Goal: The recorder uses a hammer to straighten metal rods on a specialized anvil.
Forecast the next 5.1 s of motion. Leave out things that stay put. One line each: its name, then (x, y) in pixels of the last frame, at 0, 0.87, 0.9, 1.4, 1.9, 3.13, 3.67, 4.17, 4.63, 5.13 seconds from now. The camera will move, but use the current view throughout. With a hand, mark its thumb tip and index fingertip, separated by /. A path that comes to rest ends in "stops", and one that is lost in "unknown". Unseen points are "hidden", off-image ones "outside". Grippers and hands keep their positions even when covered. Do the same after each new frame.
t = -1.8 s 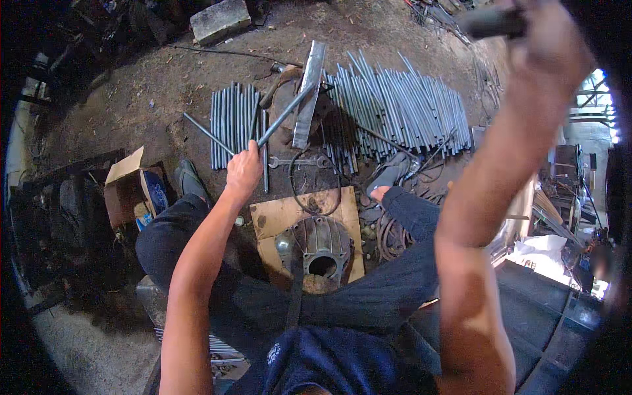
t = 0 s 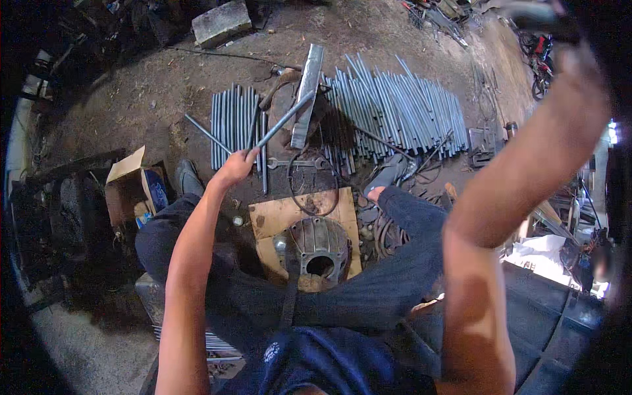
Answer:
gray metal rod: (280, 123) (279, 125) (279, 125) (280, 121) (267, 124) (277, 123) (275, 121) (270, 122) stops
steel-handled hammer: hidden (332, 194) (331, 196) (363, 124) (482, 49) (328, 199) (359, 133) (470, 25) (345, 161) (324, 195)
left hand: (256, 151)/(249, 160) (261, 151)/(253, 154) (260, 151)/(252, 154) (259, 151)/(249, 156) (253, 149)/(242, 152) (251, 145)/(240, 149) (250, 147)/(242, 154) (248, 144)/(239, 151) (245, 147)/(233, 156) (251, 144)/(235, 146)

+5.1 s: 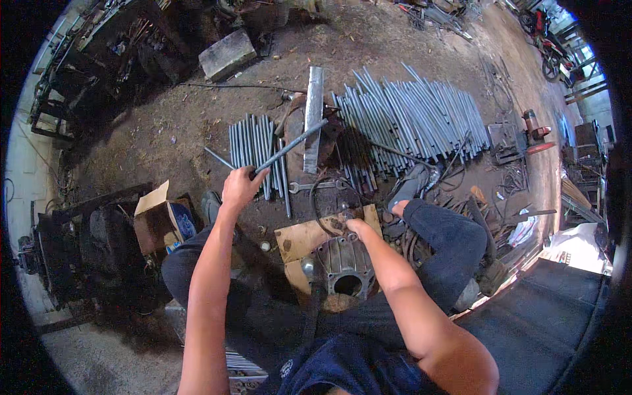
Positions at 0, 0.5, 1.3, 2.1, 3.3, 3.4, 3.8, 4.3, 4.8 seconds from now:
gray metal rod: (286, 149) (283, 123) (283, 134) (299, 114) (289, 142) (288, 138) (295, 125) (302, 116) (320, 124)
steel-handled hammer: (351, 212) (347, 209) (353, 210) (353, 223) (349, 207) (349, 207) (356, 206) (360, 195) (360, 229)
left hand: (269, 171)/(255, 173) (260, 150)/(247, 162) (252, 160)/(234, 167) (269, 136)/(251, 140) (259, 162)/(241, 162) (256, 160)/(239, 160) (261, 148)/(243, 149) (266, 145)/(247, 142) (275, 148)/(254, 153)
right hand: (346, 225)/(346, 228) (350, 214)/(349, 216) (362, 215)/(366, 213) (351, 237)/(355, 234) (355, 212)/(361, 218) (353, 211)/(359, 218) (352, 214)/(362, 217) (359, 193)/(371, 192) (353, 144)/(358, 115)

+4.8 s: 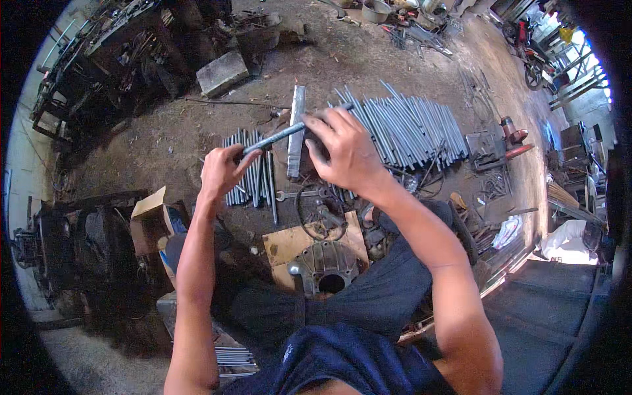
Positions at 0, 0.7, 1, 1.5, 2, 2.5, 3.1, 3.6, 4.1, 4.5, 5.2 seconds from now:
gray metal rod: (291, 130) (290, 128) (316, 113) (280, 135) (273, 150) (310, 153) (285, 134) (280, 151) (285, 150) (280, 153) (280, 152)
steel-handled hammer: (335, 212) (335, 212) (335, 212) (335, 212) (335, 212) (335, 212) (335, 212) (329, 214) (343, 217) (335, 215) (341, 225)
left hand: (257, 152)/(241, 157) (224, 139)/(213, 126) (229, 136)/(228, 133) (274, 134)/(279, 137) (271, 138)/(273, 140) (296, 171)/(292, 159) (265, 163)/(255, 171) (265, 171)/(255, 182) (265, 173)/(255, 187) (264, 172)/(255, 186) (260, 175)/(251, 191)
right hand: (313, 142)/(316, 120) (323, 152)/(337, 156) (316, 162)/(326, 170) (288, 192)/(295, 188) (293, 183)/(292, 183) (322, 133)/(318, 143) (320, 134)/(318, 139) (335, 222)/(338, 222) (341, 227)/(348, 227) (325, 220)/(325, 222) (331, 231)/(334, 236)

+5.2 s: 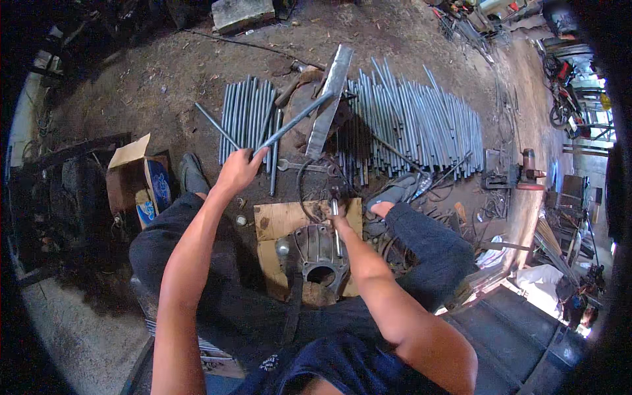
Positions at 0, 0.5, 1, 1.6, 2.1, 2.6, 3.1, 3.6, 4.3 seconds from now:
gray metal rod: (290, 125) (285, 127) (281, 128) (281, 131) (287, 135) (286, 132) (292, 130) (275, 129) (283, 123)
steel-handled hammer: (335, 210) (367, 160) hidden (347, 162) (331, 205) (334, 202) (348, 181) (368, 150) (331, 216)
left hand: (261, 152)/(246, 168) (262, 153)/(248, 165) (258, 155)/(245, 166) (259, 157)/(246, 166) (262, 163)/(250, 170) (261, 161)/(249, 168) (264, 160)/(250, 165) (252, 162)/(240, 171) (259, 160)/(251, 168)
right hand: (322, 214)/(324, 219) (354, 169)/(362, 174) outside/(468, 24) (335, 172)/(342, 177) (322, 215)/(320, 217) (327, 210)/(327, 214) (505, 36)/(500, 58) (351, 162)/(355, 166) (322, 225)/(322, 228)

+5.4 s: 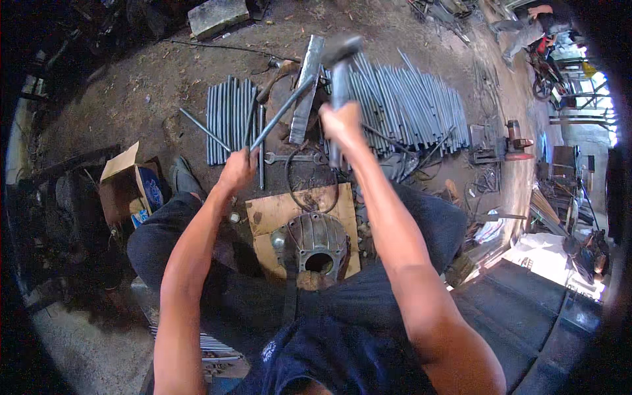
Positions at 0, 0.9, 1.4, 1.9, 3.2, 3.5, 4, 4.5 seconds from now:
gray metal rod: (278, 117) (285, 113) (283, 117) (254, 127) (273, 113) (287, 119) (283, 125) (275, 124)
steel-handled hammer: (340, 89) (329, 200) (382, 99) (371, 54) (331, 202) (333, 201) (367, 110) (383, 52)
left hand: (254, 155)/(248, 163) (265, 143)/(259, 154) (265, 147)/(256, 158) (238, 156)/(230, 166) (253, 152)/(247, 158) (260, 158)/(253, 164) stops
right hand: (324, 101)/(331, 113) (319, 208)/(319, 211) (366, 108)/(373, 117) (337, 62)/(335, 78) (326, 215)/(325, 218) (322, 213)/(321, 217) (356, 129)/(362, 132) (371, 76)/(379, 82)

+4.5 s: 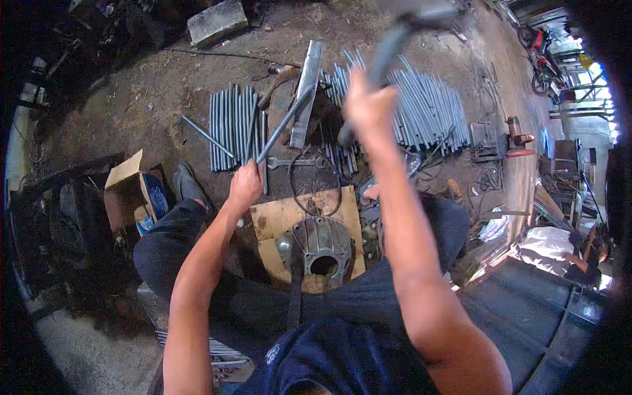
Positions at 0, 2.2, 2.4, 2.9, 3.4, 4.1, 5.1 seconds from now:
gray metal rod: (281, 127) (276, 124) (264, 122) (287, 121) (291, 127) (283, 130) (295, 123)
steel-handled hammer: (387, 55) (358, 130) (331, 177) (342, 201) (335, 202) (330, 206) (353, 89)
right hand: (377, 79)/(384, 85) (346, 147)/(349, 151) (331, 188)/(330, 190) (330, 211)/(328, 217) (328, 204)/(328, 215) (325, 210)/(324, 215) (347, 98)/(354, 108)

